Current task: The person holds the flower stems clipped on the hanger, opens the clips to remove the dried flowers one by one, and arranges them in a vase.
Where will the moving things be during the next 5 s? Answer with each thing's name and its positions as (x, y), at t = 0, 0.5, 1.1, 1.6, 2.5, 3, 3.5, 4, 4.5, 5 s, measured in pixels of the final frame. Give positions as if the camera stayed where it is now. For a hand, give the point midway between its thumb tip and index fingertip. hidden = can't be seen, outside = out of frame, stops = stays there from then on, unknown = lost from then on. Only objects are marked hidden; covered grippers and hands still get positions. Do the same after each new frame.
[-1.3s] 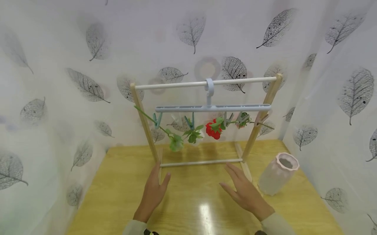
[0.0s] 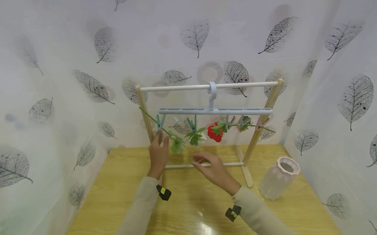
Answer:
light green rose with stem: (173, 138) (172, 138) (171, 138) (170, 140) (169, 141) (169, 141) (169, 142) (169, 144) stops
left hand: (164, 133) (166, 130) (166, 132) (165, 134) (165, 135) (165, 135) (165, 135) (167, 137) (167, 139) (166, 140)
right hand: (192, 161) (183, 151) (173, 142) (170, 135) (162, 124) stops

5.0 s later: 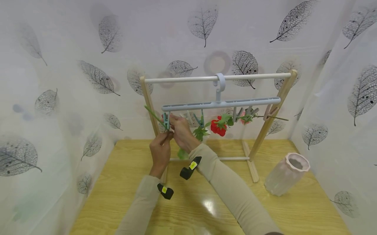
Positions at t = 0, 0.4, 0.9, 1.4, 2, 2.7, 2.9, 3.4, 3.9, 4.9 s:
light green rose with stem: (174, 140) (174, 140) (174, 142) (173, 146) (175, 157) (177, 168) (179, 169) (180, 170) (176, 174) (178, 169)
light teal clip: (166, 121) (167, 121) (166, 119) (168, 102) stops
left hand: (172, 134) (171, 135) (170, 137) (170, 140) (176, 150) (186, 158) (188, 160) (194, 163) (197, 164) (201, 166)
right hand: (165, 115) (166, 115) (165, 118) (171, 124) (196, 141) (226, 157) (229, 162) (229, 167) (224, 165) (212, 164)

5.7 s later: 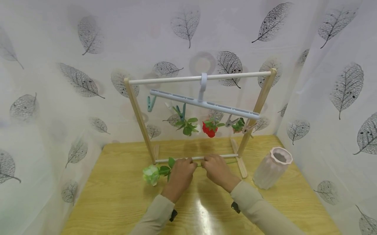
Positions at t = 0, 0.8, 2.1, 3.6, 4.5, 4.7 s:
light green rose with stem: (168, 170) (171, 162) (185, 135) (260, 104) (290, 100) (291, 103)
left hand: (191, 167) (201, 171) (188, 181) (185, 180) stops
right hand: (205, 167) (210, 162) (223, 149) (269, 137) (285, 135) (285, 136)

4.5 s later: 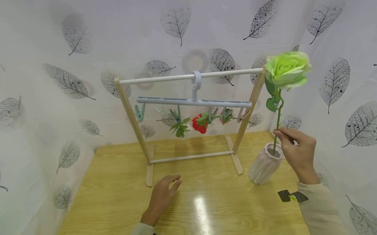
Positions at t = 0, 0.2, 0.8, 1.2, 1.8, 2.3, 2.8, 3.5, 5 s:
light green rose with stem: (282, 97) (282, 99) (287, 102) (286, 104) (284, 107) (269, 129) (276, 126) stops
right hand: (277, 131) (277, 132) (276, 136) (276, 138) (274, 141) (273, 144) (275, 146) (261, 152) (211, 152)

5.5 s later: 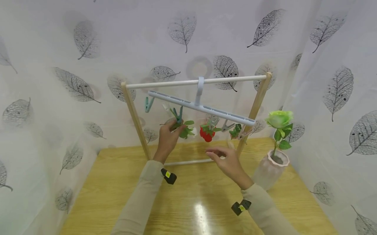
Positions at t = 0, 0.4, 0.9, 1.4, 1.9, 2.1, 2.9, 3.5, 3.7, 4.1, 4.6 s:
white rose with leafy stem: (184, 128) (184, 130) (183, 133) (184, 135) (184, 136) (184, 136) (184, 137) (184, 139) (184, 140) (183, 141) (181, 146)
left hand: (185, 124) (184, 124) (184, 125) (184, 127) (184, 128) (184, 128) (184, 128) (184, 129) (184, 129) (184, 132) (181, 137)
right hand: (206, 153) (200, 149) (191, 135) (186, 118) (180, 113) stops

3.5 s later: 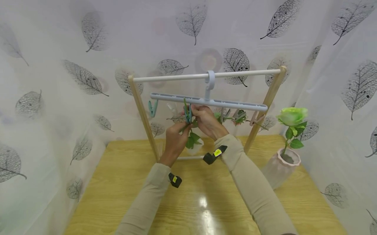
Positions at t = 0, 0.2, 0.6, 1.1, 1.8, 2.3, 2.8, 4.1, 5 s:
white rose with leafy stem: (191, 135) (191, 136) (190, 137) (187, 142) (184, 148) (181, 153) (180, 160) (182, 168) (176, 170)
left hand: (191, 125) (192, 125) (191, 128) (188, 133) (186, 138) (182, 144) (184, 153) (194, 166) (195, 166)
right hand: (189, 106) (189, 106) (189, 106) (189, 108) (190, 115) (196, 125) (206, 141) (212, 159) (207, 161)

